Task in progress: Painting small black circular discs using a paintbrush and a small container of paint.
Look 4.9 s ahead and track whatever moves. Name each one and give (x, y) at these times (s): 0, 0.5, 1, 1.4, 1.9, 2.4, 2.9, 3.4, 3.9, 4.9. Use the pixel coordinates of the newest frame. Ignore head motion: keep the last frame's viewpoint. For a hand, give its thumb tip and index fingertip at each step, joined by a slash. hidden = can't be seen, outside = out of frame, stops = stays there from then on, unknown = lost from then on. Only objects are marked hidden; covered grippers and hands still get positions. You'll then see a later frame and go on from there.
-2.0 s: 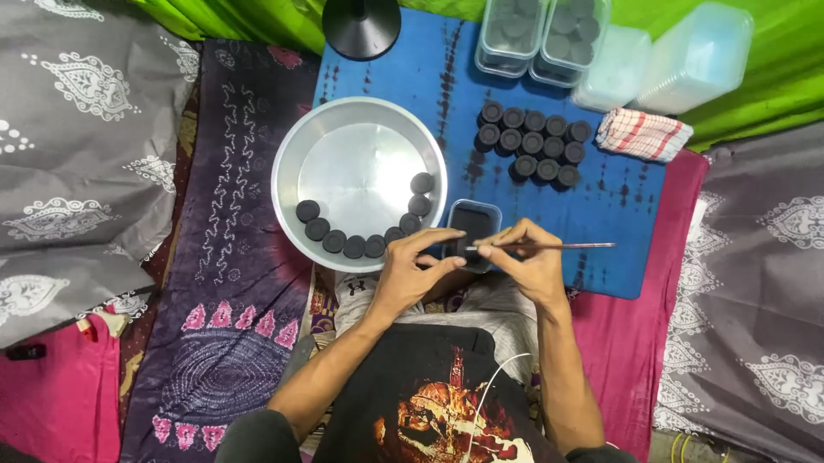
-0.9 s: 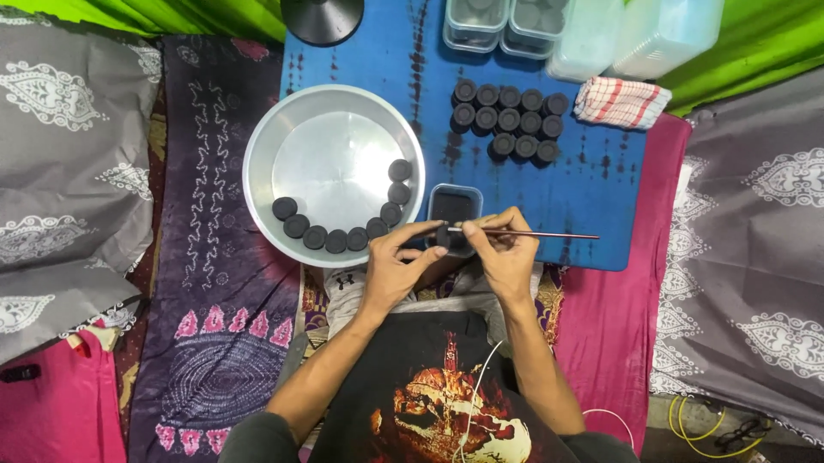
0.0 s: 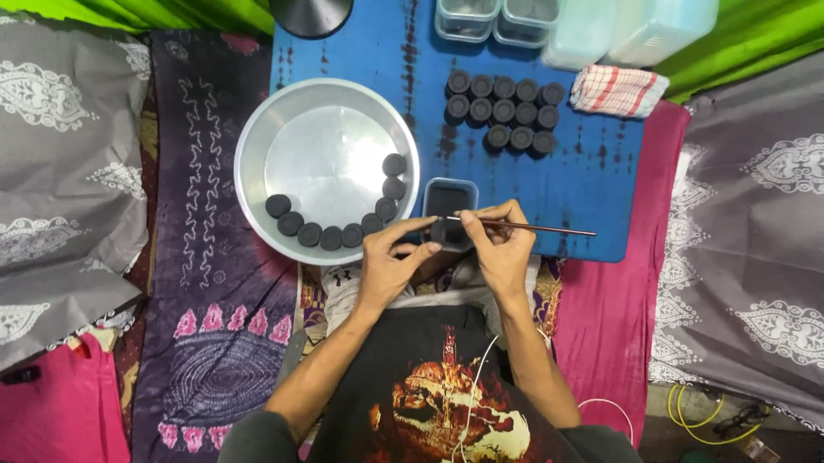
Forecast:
right hand: (464, 215)/(480, 222) (455, 224)/(474, 233) (456, 228)/(474, 236) (458, 231)/(475, 239) (461, 223)/(479, 232) (467, 220)/(484, 230) (459, 225)/(478, 233) (464, 217)/(478, 230) (474, 212)/(486, 226) (467, 223)/(484, 231)

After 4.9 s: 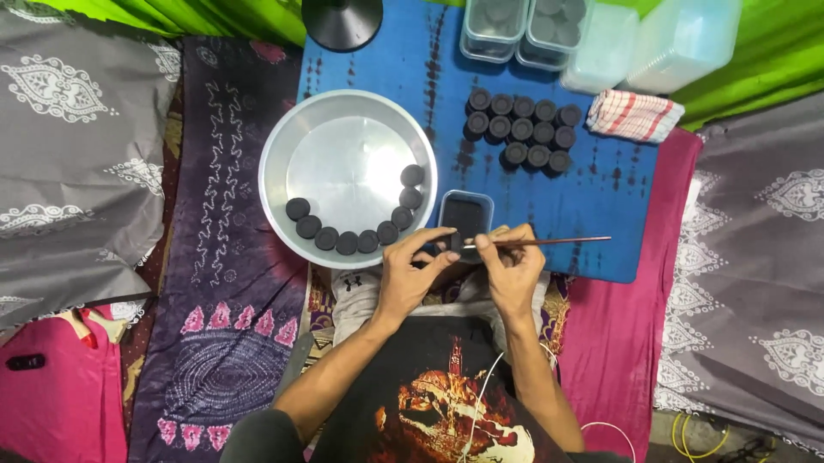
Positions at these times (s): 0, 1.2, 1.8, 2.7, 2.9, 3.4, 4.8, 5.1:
thin red-handled paintbrush: (537, 242) (512, 220) (501, 222) stops
small black disc: (456, 243) (466, 244) (432, 250) (346, 221) (353, 223) (361, 226) (354, 209) (354, 209)
small black disc: (516, 153) (516, 153) (516, 153) (516, 153) (516, 153) (516, 153) (491, 160) (491, 162)
left hand: (458, 250)/(455, 227) (463, 255)/(460, 233) (435, 261)/(429, 247) (347, 243)/(344, 238) (353, 239)/(351, 234) (360, 231)/(358, 233) (469, 194)/(473, 166) (472, 191)/(475, 153)
right hand: (477, 237)/(493, 246) (516, 237)/(520, 232) (447, 255)/(452, 237) (367, 223)/(365, 221) (374, 221)/(373, 220) (376, 232)/(373, 229) (490, 170)/(492, 167) (491, 177)/(487, 173)

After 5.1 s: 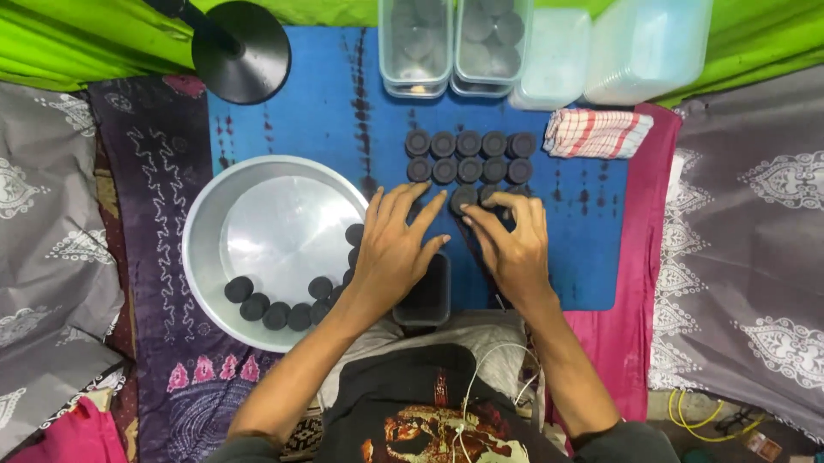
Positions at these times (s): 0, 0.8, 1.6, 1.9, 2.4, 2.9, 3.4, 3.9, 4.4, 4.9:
thin red-handled paintbrush: (480, 257) (482, 236) (508, 271) (505, 270) (501, 292) (502, 294) (503, 280) (504, 281) stops
small black disc: (465, 199) (419, 278) (413, 294) (411, 289) (417, 288) (415, 289) (419, 287) stops
left hand: (448, 233)/(445, 191) (430, 292)/(413, 268) (423, 307)/(403, 284) (416, 300)/(410, 279) (424, 302)/(410, 270) (422, 300)/(414, 274) stops
right hand: (467, 214)/(462, 210) (481, 254)/(489, 228) (477, 276)/(486, 257) (460, 273)/(472, 269) (435, 295)/(439, 291) (442, 285)/(461, 282) (442, 274)/(463, 270) (441, 273)/(465, 270) (442, 277)/(467, 274) (442, 279)/(467, 276)

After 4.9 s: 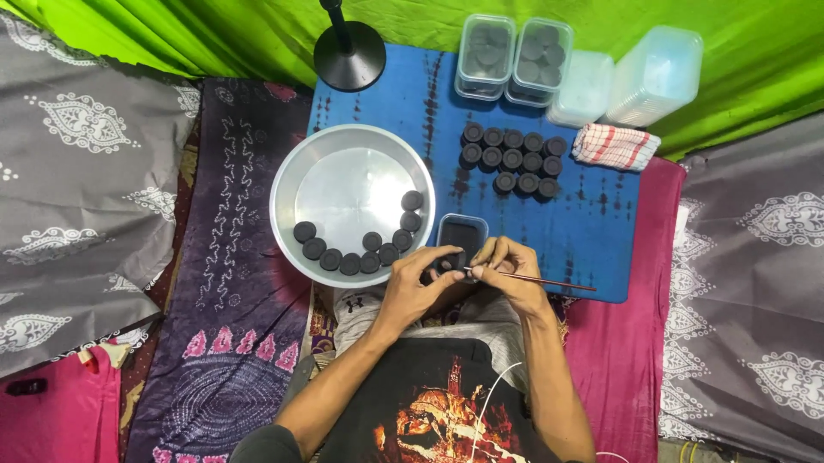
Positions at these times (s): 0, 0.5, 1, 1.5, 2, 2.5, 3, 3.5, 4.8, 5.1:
thin red-handled paintbrush: (529, 279) (525, 281) (527, 250) (528, 258) (526, 257) (530, 258) (529, 257) (531, 266) stops
right hand: (473, 270)/(495, 271) (473, 270)/(492, 267) (475, 247)/(487, 250) (471, 250)/(483, 255) (473, 245)/(484, 251) (478, 247)/(488, 252) (473, 246)/(484, 251) (474, 248)/(484, 252) stops

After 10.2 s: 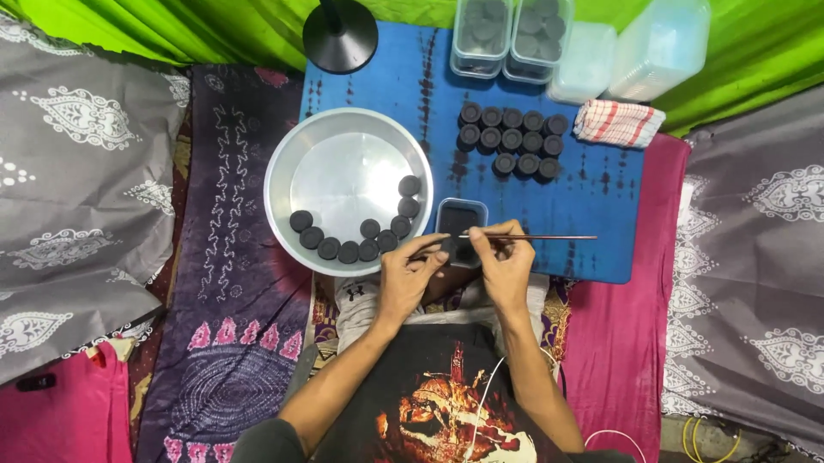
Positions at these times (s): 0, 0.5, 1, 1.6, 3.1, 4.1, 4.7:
left hand: (448, 252)/(446, 236) (455, 257)/(450, 234) (459, 263)/(453, 236) (462, 262)/(456, 234) (457, 256)/(450, 233) stops

